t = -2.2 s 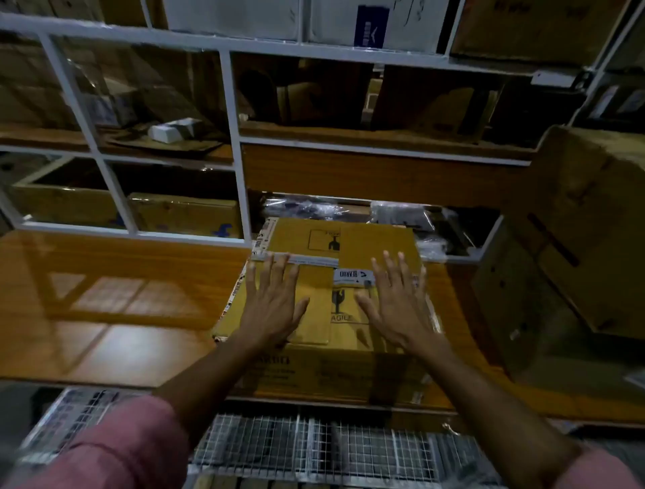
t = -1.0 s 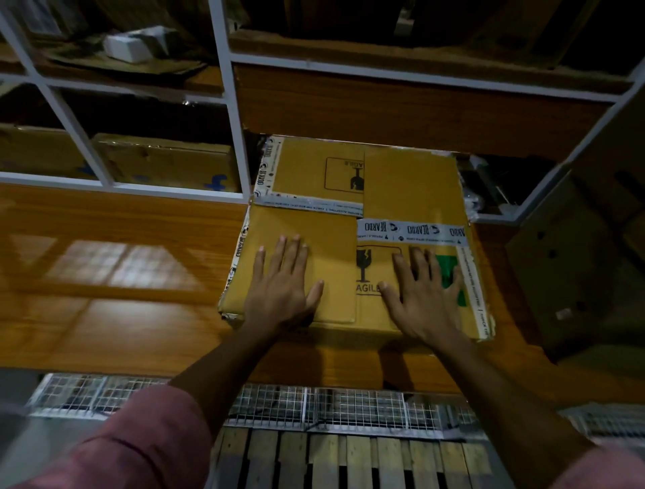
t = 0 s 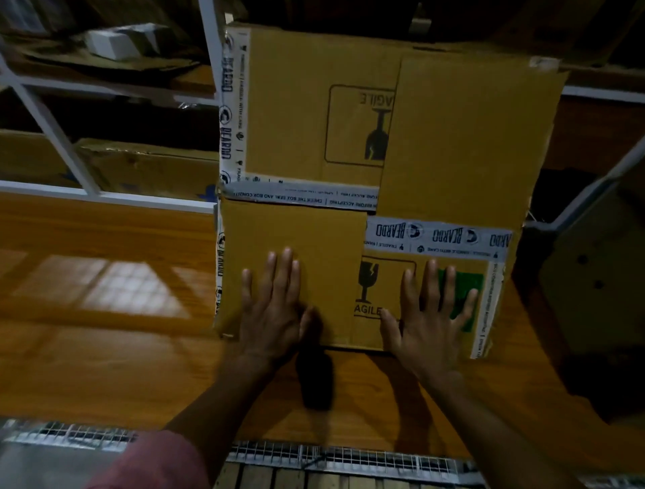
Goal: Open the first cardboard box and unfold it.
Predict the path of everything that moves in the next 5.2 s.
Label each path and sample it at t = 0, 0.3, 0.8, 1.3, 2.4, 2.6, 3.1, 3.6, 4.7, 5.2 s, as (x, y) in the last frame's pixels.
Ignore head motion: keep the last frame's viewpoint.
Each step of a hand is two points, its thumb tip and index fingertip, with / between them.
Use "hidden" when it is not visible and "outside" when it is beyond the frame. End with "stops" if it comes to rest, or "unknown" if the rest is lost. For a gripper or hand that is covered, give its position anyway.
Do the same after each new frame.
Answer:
yellow-brown cardboard box with white tape: (371, 202) (376, 190) (368, 202) (373, 209) (372, 235) (384, 254) (435, 327) (387, 409) (353, 352) (330, 351)
left hand: (311, 303)/(292, 259) (311, 309)/(290, 262) (312, 326)/(295, 274) (333, 247)/(311, 188) (308, 207)/(298, 66) (296, 268)/(281, 151) (322, 283)/(288, 174) (306, 488)/(292, 381) (318, 419)/(293, 376) (239, 383)/(228, 345)
right hand: (386, 307)/(415, 266) (383, 313)/(416, 271) (376, 310)/(393, 266) (371, 235)/(394, 183) (428, 49)/(430, 72) (437, 115)/(442, 109) (494, 306)/(519, 200) outside/(453, 429) (375, 412)/(383, 377) (317, 377)/(325, 344)

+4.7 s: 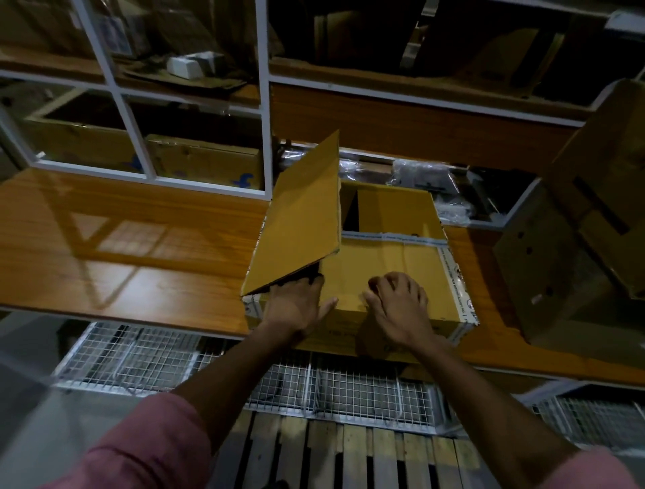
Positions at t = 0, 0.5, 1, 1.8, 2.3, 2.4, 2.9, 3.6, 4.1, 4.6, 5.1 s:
yellow-brown cardboard box with white tape: (355, 262) (345, 269) (353, 266) (364, 273) (350, 276) (350, 284) (348, 285) (297, 282) (295, 286) (296, 282) (297, 280)
left hand: (334, 295)/(317, 279) (286, 280)/(276, 263) (292, 263)/(278, 255) (331, 172)/(308, 197) (352, 292)/(335, 294) (350, 320)/(335, 316) (344, 333)/(326, 320) (279, 333)/(266, 323) (359, 276)/(358, 262) (357, 334)/(342, 326) (336, 341)/(312, 317)
right hand: (367, 290)/(373, 283) (332, 280)/(337, 266) (327, 266)/(333, 248) (357, 176)/(373, 196) (363, 274)/(362, 277) (362, 294)/(359, 290) (369, 336)/(356, 309) (328, 343)/(316, 321) (320, 340)/(314, 317) (406, 304)/(423, 277) (401, 312)/(421, 301)

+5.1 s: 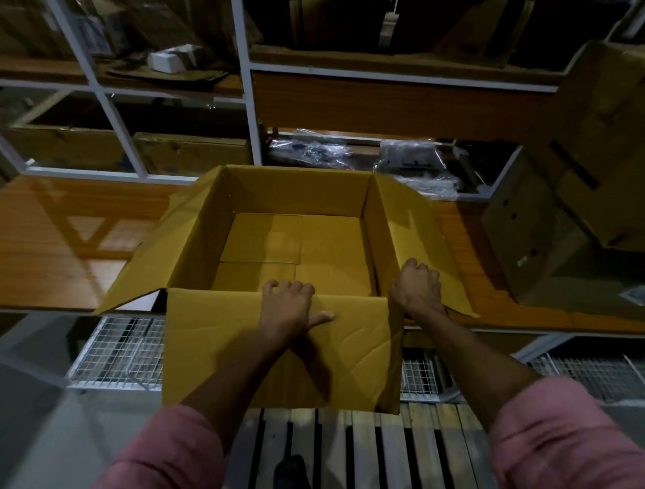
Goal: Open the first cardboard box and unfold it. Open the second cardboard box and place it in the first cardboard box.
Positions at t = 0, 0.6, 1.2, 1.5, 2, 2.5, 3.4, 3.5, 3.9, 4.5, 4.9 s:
yellow-brown cardboard box with white tape: (294, 262) (306, 255) (307, 261) (309, 266) (448, 235) stops
Crompton cardboard box: (593, 146) (593, 146) (593, 146) (593, 146) (593, 146) (593, 146) outside outside outside outside outside
left hand: (334, 310)/(311, 292) (342, 303)/(324, 293) (344, 307)/(323, 295) (370, 297)/(346, 267) (529, 231)/(509, 186) outside/(643, 77) outside outside outside outside outside
right hand: (394, 281)/(413, 270) (410, 282)/(419, 275) (411, 284)/(420, 271) (406, 273)/(421, 260) (554, 209)/(567, 178) outside outside outside outside outside outside

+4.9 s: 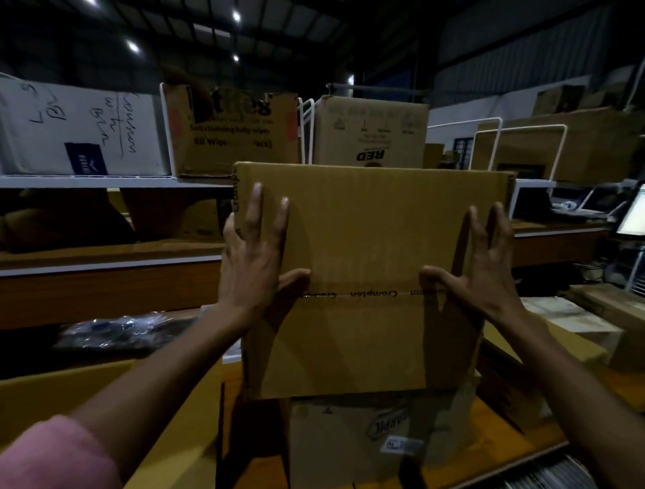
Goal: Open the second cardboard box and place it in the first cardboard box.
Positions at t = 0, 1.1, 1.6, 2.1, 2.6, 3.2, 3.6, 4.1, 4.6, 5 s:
Crompton cardboard box: (368, 277) (381, 221) (382, 265) (377, 315) (373, 317) (374, 318) (370, 313) (370, 314) (376, 315) (387, 317)
left hand: (312, 273)/(281, 201) (275, 269)/(270, 221) (299, 364)/(269, 347) (298, 400)/(282, 364) (308, 381)/(293, 347) (360, 297)/(344, 266) (305, 275)/(277, 267) (304, 273)/(278, 271) (314, 234)/(287, 204) (326, 141)/(300, 161)
right hand: (426, 268)/(473, 207) (461, 267)/(503, 223) (454, 362)/(502, 349) (433, 394)/(469, 380) (390, 369)/(413, 344) (357, 270)/(361, 272) (343, 271)/(345, 267) (328, 253)/(340, 248) (351, 174)/(360, 184) (376, 145)/(388, 163)

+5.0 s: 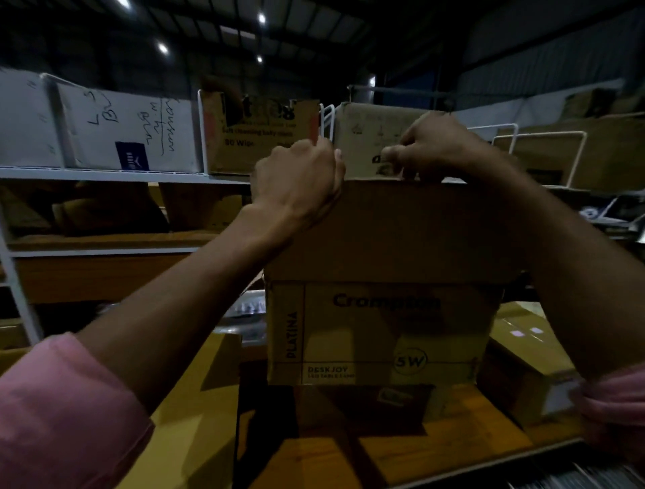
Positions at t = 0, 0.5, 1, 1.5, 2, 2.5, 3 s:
Crompton cardboard box: (388, 297) (375, 326) (377, 307) (381, 309) (373, 307) (375, 305) (382, 308)
left hand: (341, 148)/(319, 164) (337, 280)/(331, 276) (333, 306)/(334, 283) (341, 284)/(330, 289) (391, 284)/(375, 295) (391, 287)/(376, 291) (346, 315)/(313, 275)
right hand: (384, 152)/(395, 167) (362, 289)/(360, 285) (337, 273)/(346, 294) (350, 263)/(362, 253) (449, 265)/(462, 269) (482, 262)/(471, 261) (454, 308)/(484, 279)

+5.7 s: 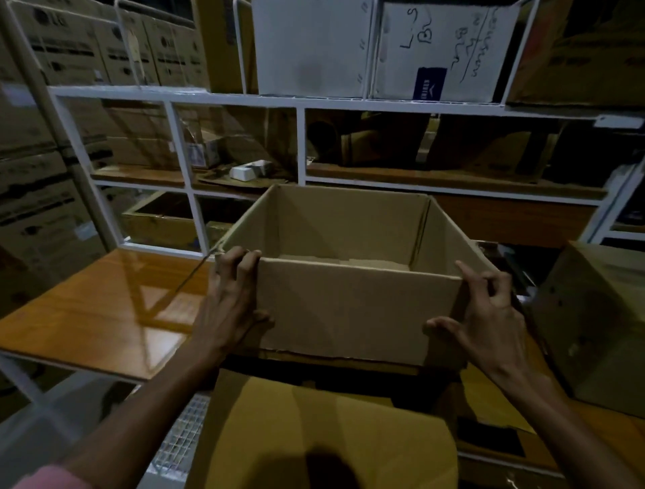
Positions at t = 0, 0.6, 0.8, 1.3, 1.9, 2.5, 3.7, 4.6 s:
Crompton cardboard box: (353, 277) (322, 280) (320, 281) (326, 292) (332, 296) (334, 313) (332, 319) (355, 327)
left hand: (263, 323)/(257, 254) (243, 318)/(236, 249) (244, 315)/(237, 247) (251, 325)/(241, 254) (279, 360)/(276, 282) (285, 371)/(294, 295) (273, 344)/(293, 298) unknown
right hand: (429, 328)/(458, 267) (401, 331)/(437, 280) (403, 331)/(441, 279) (418, 332)/(454, 277) (406, 308)/(439, 265) (407, 317)/(442, 267) (410, 298)/(436, 279) (439, 284)/(437, 264)

